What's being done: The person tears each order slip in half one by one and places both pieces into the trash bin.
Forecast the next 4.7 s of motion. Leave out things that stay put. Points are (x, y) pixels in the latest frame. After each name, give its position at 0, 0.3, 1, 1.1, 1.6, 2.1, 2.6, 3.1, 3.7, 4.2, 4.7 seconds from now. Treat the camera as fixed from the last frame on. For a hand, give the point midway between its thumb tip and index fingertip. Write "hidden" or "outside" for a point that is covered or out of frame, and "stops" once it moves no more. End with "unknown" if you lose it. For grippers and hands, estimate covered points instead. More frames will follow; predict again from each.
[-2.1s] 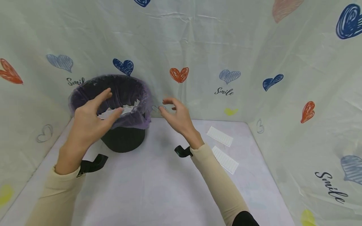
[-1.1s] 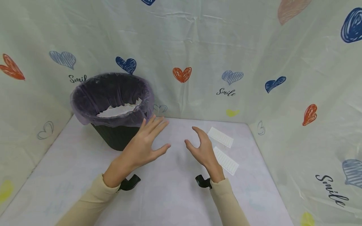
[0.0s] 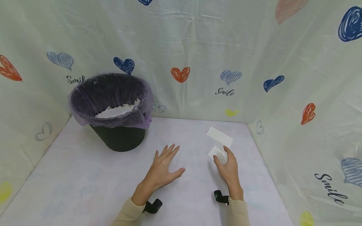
white lined order slip: (218, 156) (218, 156) (218, 156) (221, 158) (211, 158) (201, 161) (192, 166) (183, 166) (177, 167) stops
left hand: (180, 159) (183, 162) (190, 164) (192, 164) (196, 162) (196, 161) (188, 159) (177, 162) (171, 161) stops
right hand: (219, 153) (224, 157) (231, 162) (229, 162) (220, 162) (208, 163) (197, 164) (189, 163) (182, 162) (182, 162) (178, 162)

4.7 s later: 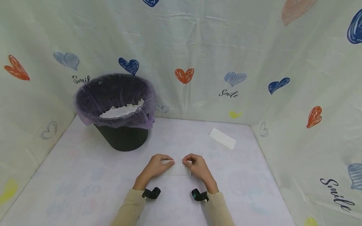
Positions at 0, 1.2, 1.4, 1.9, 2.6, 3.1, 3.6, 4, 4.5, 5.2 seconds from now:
white lined order slip: (178, 168) (175, 170) (174, 171) (175, 172) (175, 168) (174, 167) (174, 159) (174, 155) stops
left hand: (171, 163) (172, 165) (171, 165) (171, 164) (170, 163) (162, 162) (162, 153) (162, 150) stops
right hand: (181, 163) (174, 165) (173, 165) (173, 166) (183, 161) (185, 161) (184, 153) stops

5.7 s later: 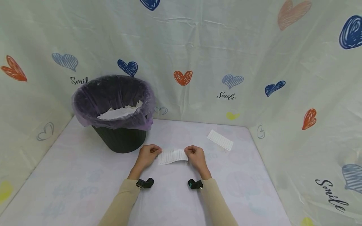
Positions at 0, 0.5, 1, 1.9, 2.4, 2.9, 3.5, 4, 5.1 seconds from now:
white lined order slip: (173, 156) (172, 155) (171, 154) (171, 153) (170, 153) (169, 152) (162, 151) (164, 153) (156, 161)
left hand: (158, 151) (158, 151) (157, 151) (155, 150) (154, 149) (153, 148) (153, 148) (155, 150) (150, 155)

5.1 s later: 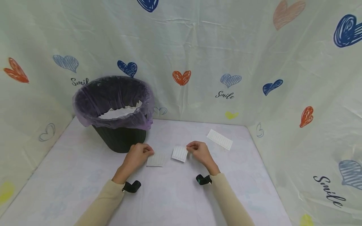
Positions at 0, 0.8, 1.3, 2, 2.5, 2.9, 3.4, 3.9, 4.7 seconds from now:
white lined order slip: (156, 160) (146, 156) (146, 147) (135, 123) (125, 109) (117, 104) (109, 95) (103, 91) (106, 99)
half of a lined order slip: (180, 154) (177, 145) (174, 136) (166, 121) (158, 113) (150, 106) (144, 97) (135, 92) (130, 92)
left hand: (150, 154) (140, 150) (135, 144) (118, 123) (105, 109) (97, 101) (88, 92) (79, 87) (89, 96)
right hand: (185, 149) (182, 140) (179, 130) (171, 114) (164, 106) (157, 98) (151, 89) (140, 82) (134, 85)

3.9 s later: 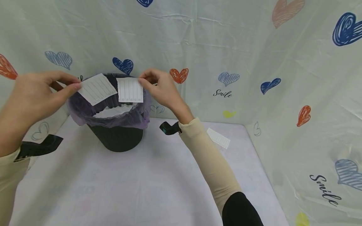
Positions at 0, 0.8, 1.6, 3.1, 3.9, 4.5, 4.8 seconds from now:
white lined order slip: (97, 89) (101, 97) (97, 98) (94, 96) hidden hidden hidden
half of a lined order slip: (130, 90) (125, 91) (126, 96) hidden hidden hidden hidden
left hand: (72, 85) (82, 94) (80, 93) (75, 90) (92, 90) (144, 124) (161, 145)
right hand: (136, 79) (129, 83) (130, 89) (133, 90) (146, 104) (161, 128) (169, 143)

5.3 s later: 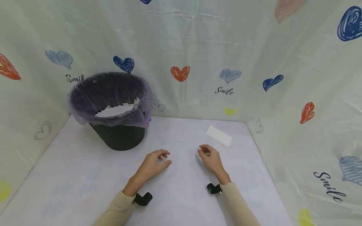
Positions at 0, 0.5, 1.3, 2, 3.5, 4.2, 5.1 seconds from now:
white lined order slip: (219, 136) (219, 136) (219, 136) (218, 135) (196, 144) (178, 154) (172, 160)
left hand: (168, 160) (173, 167) (179, 169) (177, 169) (176, 167) (170, 153) (167, 153)
right hand: (197, 150) (215, 146) (228, 137) (224, 138) (201, 142) (182, 149) (172, 156)

